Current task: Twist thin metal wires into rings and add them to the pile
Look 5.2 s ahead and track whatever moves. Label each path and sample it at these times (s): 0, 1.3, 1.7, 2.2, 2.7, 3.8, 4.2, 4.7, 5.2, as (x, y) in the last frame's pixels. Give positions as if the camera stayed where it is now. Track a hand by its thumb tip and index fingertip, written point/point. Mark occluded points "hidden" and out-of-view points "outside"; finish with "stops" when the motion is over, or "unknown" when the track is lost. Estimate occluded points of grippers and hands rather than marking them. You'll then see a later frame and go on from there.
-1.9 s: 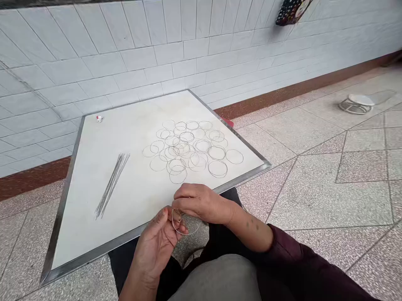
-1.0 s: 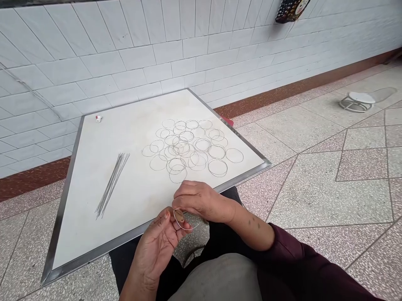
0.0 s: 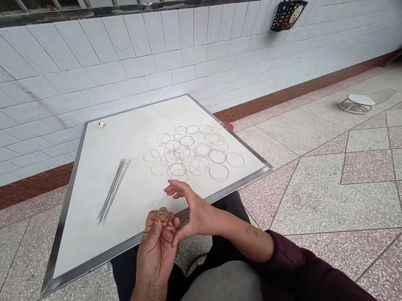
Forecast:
thin metal wire ring: (172, 212) (162, 209) (162, 208) (159, 210) (163, 210) (169, 214) (168, 214) (170, 211) (177, 212)
left hand: (163, 218)/(161, 222) (150, 218)/(146, 224) (153, 217)/(146, 221) (149, 218)/(143, 223) (153, 217)/(147, 222) (160, 220)/(155, 225) (159, 220)/(155, 225) (160, 218)/(156, 221) (166, 221)/(163, 225)
right hand: (172, 252)/(171, 181) (170, 227)/(170, 223) (169, 224)/(170, 223) (175, 211)/(177, 213) (175, 209)/(173, 205) (179, 207)/(177, 206) (179, 208)/(174, 205) (180, 204)/(174, 199) (173, 245)/(173, 186)

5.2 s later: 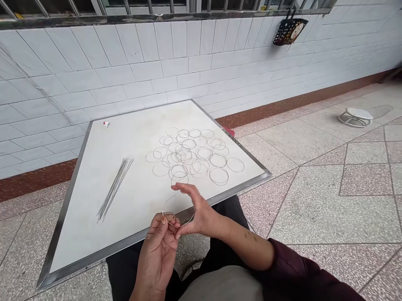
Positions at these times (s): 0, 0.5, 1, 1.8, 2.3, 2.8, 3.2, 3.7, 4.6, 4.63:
thin metal wire ring: (178, 211) (182, 210) (183, 210) (180, 210) (179, 211) (179, 211) (179, 198) (178, 172) stops
left hand: (167, 218)/(165, 222) (172, 219)/(172, 223) (171, 215)/(172, 218) (161, 214)/(166, 213) (163, 214)/(162, 217) (166, 208)/(162, 211) (167, 190)/(167, 196) (169, 161)/(168, 167) (172, 163)/(173, 169) (172, 163)/(173, 170)
right hand: (173, 243)/(175, 185) (178, 241)/(174, 193) (180, 234)/(176, 193) (178, 236)/(175, 195) (180, 244)/(176, 191) (178, 247)/(172, 194) (179, 231)/(170, 184) (178, 195)/(167, 160) (176, 177)/(170, 162) (176, 175)/(171, 163)

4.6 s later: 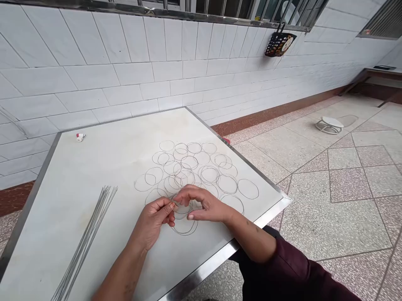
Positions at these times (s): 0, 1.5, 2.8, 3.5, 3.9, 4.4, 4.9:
left hand: (176, 202)/(176, 211) (170, 203)/(166, 189) (168, 203)/(168, 193) (167, 208)/(168, 194) (169, 205)/(169, 192) stops
right hand: (184, 224)/(174, 202) (176, 204)/(173, 205) (173, 205)/(169, 208) (173, 206)/(165, 212) (171, 206)/(169, 208) (170, 209)/(169, 210) (173, 207)/(171, 209)

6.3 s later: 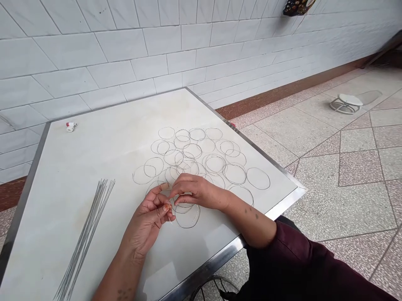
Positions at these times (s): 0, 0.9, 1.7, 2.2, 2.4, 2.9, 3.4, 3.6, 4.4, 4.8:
thin metal wire ring: (182, 203) (183, 199) (183, 198) (183, 198) (179, 196) (179, 194) (171, 185) (164, 184) (165, 184) (158, 187)
left hand: (171, 204)/(169, 187) (172, 204)/(168, 184) (173, 203)/(170, 185) (174, 204)/(170, 186) (170, 202)/(164, 182) (169, 202)/(162, 181) (163, 198)/(152, 180) (158, 196)/(145, 180) (158, 197)/(149, 182) (154, 196)/(143, 182)
right hand: (175, 204)/(171, 199) (176, 196)/(173, 195) (176, 189)/(172, 190) (177, 192)/(173, 192) (176, 189)/(171, 181) (177, 182)/(176, 178) (180, 177)/(174, 171) (175, 190)/(173, 180) (171, 198)/(172, 199) (170, 195)/(171, 194)

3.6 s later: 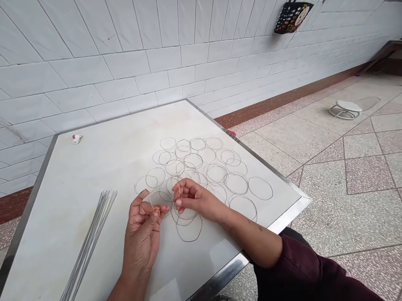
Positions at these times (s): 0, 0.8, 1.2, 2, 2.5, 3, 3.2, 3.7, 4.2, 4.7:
thin metal wire ring: (165, 196) (167, 195) (160, 198) (172, 198) (176, 200) (178, 201) (179, 202) stops
left hand: (159, 208)/(147, 191) (160, 209)/(150, 194) (156, 208)/(145, 194) (165, 210)/(154, 195) (169, 212)/(160, 195) (171, 212)/(164, 195) (172, 212)/(166, 195) (172, 212)/(168, 198) (171, 213)/(160, 195) (172, 213)/(164, 196)
right hand: (176, 201)/(174, 192) (173, 211)/(174, 212) (172, 207)/(173, 206) (165, 235)/(174, 174) (169, 231)/(175, 178) (173, 230)/(173, 178) (173, 233)/(172, 181) stops

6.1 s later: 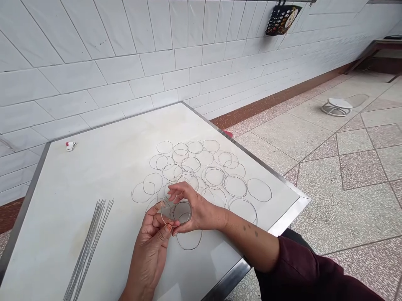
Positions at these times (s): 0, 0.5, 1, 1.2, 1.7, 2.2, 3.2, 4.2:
left hand: (171, 220)/(165, 204) (171, 223)/(165, 203) (166, 220)/(158, 199) (168, 220)/(159, 200) (171, 221)/(165, 201) (167, 220)/(161, 203) (160, 214)/(160, 204) (163, 216)/(164, 211)
right hand: (173, 241)/(169, 188) (173, 243)/(168, 192) (181, 252)/(173, 182) (178, 250)/(170, 186) (175, 244)/(170, 188) (180, 245)/(172, 180) (180, 192)/(178, 188) (179, 196)/(179, 188)

